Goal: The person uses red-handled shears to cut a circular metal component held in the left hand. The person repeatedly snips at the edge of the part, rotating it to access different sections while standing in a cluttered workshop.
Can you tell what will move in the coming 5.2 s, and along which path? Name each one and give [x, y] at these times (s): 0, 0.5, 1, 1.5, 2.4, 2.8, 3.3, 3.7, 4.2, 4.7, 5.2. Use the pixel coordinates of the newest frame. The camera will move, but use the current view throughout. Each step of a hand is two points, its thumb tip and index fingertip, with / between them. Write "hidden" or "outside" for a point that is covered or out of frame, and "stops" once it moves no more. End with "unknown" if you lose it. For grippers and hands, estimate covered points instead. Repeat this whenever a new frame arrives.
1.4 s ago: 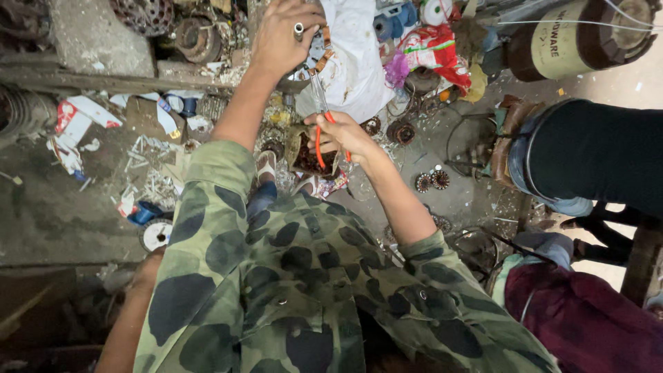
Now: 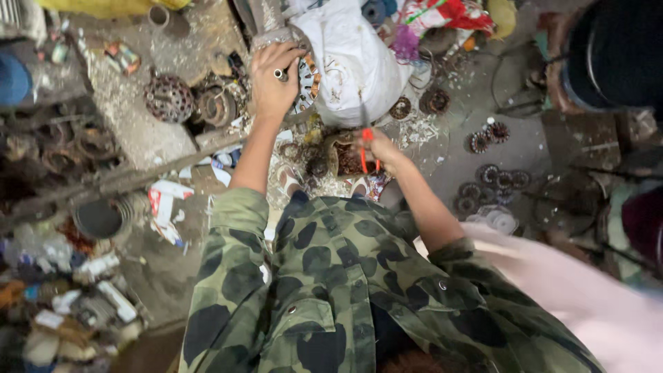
red-handled long-nose pliers: [368, 137] [400, 153] [387, 100] [386, 92] [372, 103] [370, 108] [366, 105] [362, 110] [361, 117] [350, 100] [353, 109]
round metal motor stator with shaft and copper coils: [293, 83] [331, 66] [343, 66] [344, 64] [335, 69] [334, 77] [331, 74] [332, 85] [335, 96] [334, 78] [330, 80]
left hand: [295, 61]/[301, 52] [330, 52]/[337, 27] [334, 52]/[347, 31] [337, 53]/[348, 31] [332, 64]/[343, 44] [330, 70]/[341, 49] [331, 68]/[342, 47] [331, 74]/[344, 53] [329, 74]/[344, 53] [331, 67]/[348, 46] [327, 68]/[342, 48]
right hand: [359, 142]/[355, 137] [397, 164]/[397, 154] [400, 108]/[391, 88] [399, 105]/[387, 84] [376, 127]/[374, 119] [370, 121]/[373, 117] [367, 119]/[371, 116] [366, 116]/[369, 107] [364, 118]/[365, 104] [356, 112]/[353, 96] [355, 116]/[360, 110]

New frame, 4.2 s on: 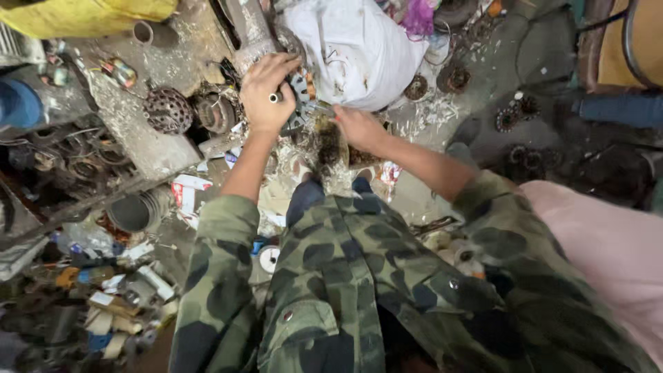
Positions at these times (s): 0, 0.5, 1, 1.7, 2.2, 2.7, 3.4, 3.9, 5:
red-handled long-nose pliers: [330, 110] [316, 93] [319, 103] [315, 94] [329, 113] [329, 110] [372, 130] [398, 152] [375, 105]
round metal motor stator with shaft and copper coils: [287, 97] [276, 82] [276, 83] [276, 77] [295, 83] [296, 80] [322, 69] [340, 47] [325, 92]
left hand: [277, 75]/[288, 50] [270, 70]/[284, 45] [271, 70]/[283, 46] [279, 70]/[290, 46] [291, 69]/[302, 45] [290, 68]/[307, 46] [319, 46]/[338, 26] [335, 26]/outside [325, 75]/[344, 60]
right hand: [334, 111]/[333, 95] [324, 105]/[318, 89] [322, 110]/[327, 103] [322, 108]/[321, 92] [319, 114]/[322, 95] [324, 113]/[332, 98] [367, 136]/[376, 123] [394, 135]/[401, 129] [371, 109]/[376, 106]

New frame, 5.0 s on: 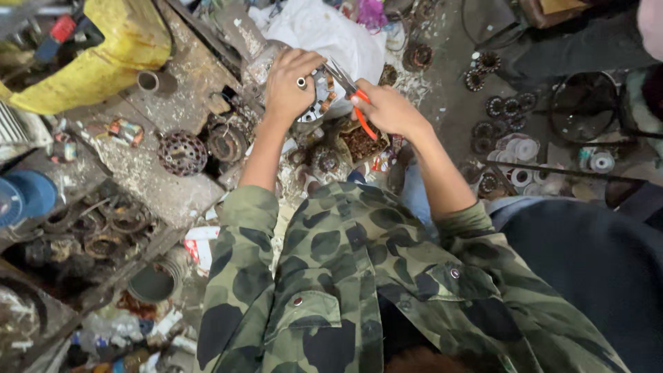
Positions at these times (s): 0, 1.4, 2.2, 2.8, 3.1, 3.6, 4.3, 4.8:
red-handled long-nose pliers: [356, 94] [362, 134] [355, 138] [353, 135] [352, 132] [357, 154] [342, 147] [345, 148]
left hand: [306, 77]/[321, 59] [314, 83]/[329, 69] [310, 85]/[327, 69] [310, 89]/[323, 69] [301, 90]/[316, 76] stops
right hand: [354, 99]/[358, 96] [359, 141]/[365, 143] [355, 140]/[351, 150] [352, 135]/[355, 147] [359, 135]/[356, 149] [358, 156]/[348, 163] [341, 152]/[328, 158] [344, 154]/[338, 143]

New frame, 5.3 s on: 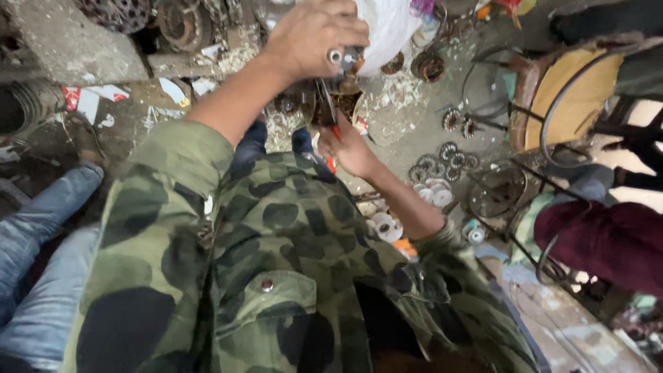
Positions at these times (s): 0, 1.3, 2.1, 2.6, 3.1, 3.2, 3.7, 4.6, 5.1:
red-handled long-nose pliers: [334, 124] [377, 114] [380, 97] [362, 109] [355, 103] [354, 105] [358, 93] [370, 146] [375, 168]
round metal motor stator with shaft and copper coils: [335, 60] [341, 53] [350, 56] [350, 64] [342, 53] [342, 62] [339, 68] [345, 51] [336, 46]
left hand: [343, 57]/[356, 46] [339, 31]/[367, 14] [348, 34]/[370, 17] [353, 37]/[380, 22] [342, 38]/[370, 20] [337, 42]/[366, 25] [337, 49]/[363, 32] [344, 25]/[366, 8] [340, 27]/[366, 17]
right hand: [321, 131]/[317, 126] [384, 135]/[384, 108] [380, 117]/[383, 87] [373, 122]/[369, 107] [354, 107]/[354, 103] [353, 104]/[355, 92] [368, 104]/[368, 90] [368, 155]/[371, 149] [371, 162]/[368, 157]

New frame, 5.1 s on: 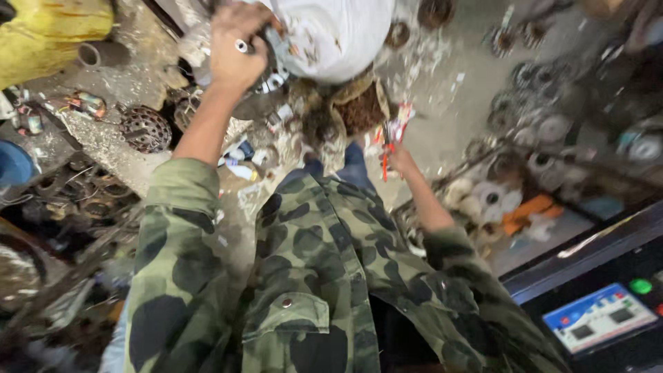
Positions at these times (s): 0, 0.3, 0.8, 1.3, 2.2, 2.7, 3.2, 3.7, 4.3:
red-handled long-nose pliers: [391, 146] [380, 142] [308, 112] [305, 103] [308, 101] [310, 92] [308, 96] [303, 89] [400, 151]
round metal motor stator with shaft and copper coils: [258, 60] [257, 79] [258, 71] [261, 70] [260, 73] [261, 70] [259, 78] [255, 67] [248, 62]
left hand: [251, 44]/[265, 22] [252, 62]/[276, 33] [251, 54]/[267, 27] [253, 53]/[271, 26] [252, 55]/[273, 30] [256, 54]/[274, 29] [252, 58]/[272, 35] [249, 53]/[267, 28] [241, 49]/[247, 34]
right hand: [382, 142]/[379, 139] [375, 145]/[372, 142] [307, 121]/[294, 120] [304, 107]/[298, 114] [302, 110]/[299, 115] [311, 104]/[316, 94] [322, 103]/[322, 97] [318, 93]/[311, 76] [395, 151]/[397, 148]

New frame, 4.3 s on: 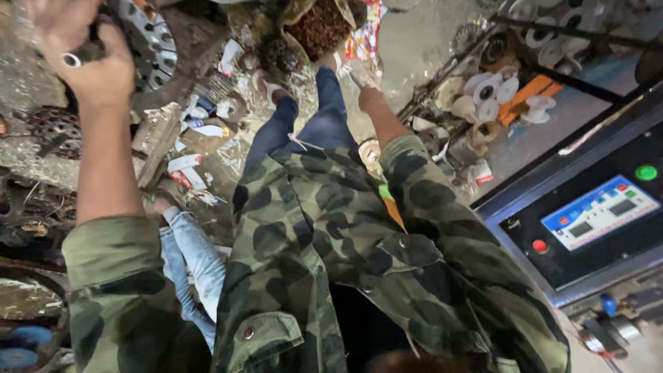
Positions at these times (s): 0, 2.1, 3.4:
red-handled long-nose pliers: [362, 86] [270, 57] [268, 65]
round metal motor stator with shaft and copper coils: [124, 44] [179, 63] [195, 63]
left hand: [106, 28]/[102, 4] [171, 48]/[170, 21] [176, 42]/[174, 41]
right hand: [356, 88]/[358, 83] [264, 61]/[265, 67] [270, 76]/[256, 55]

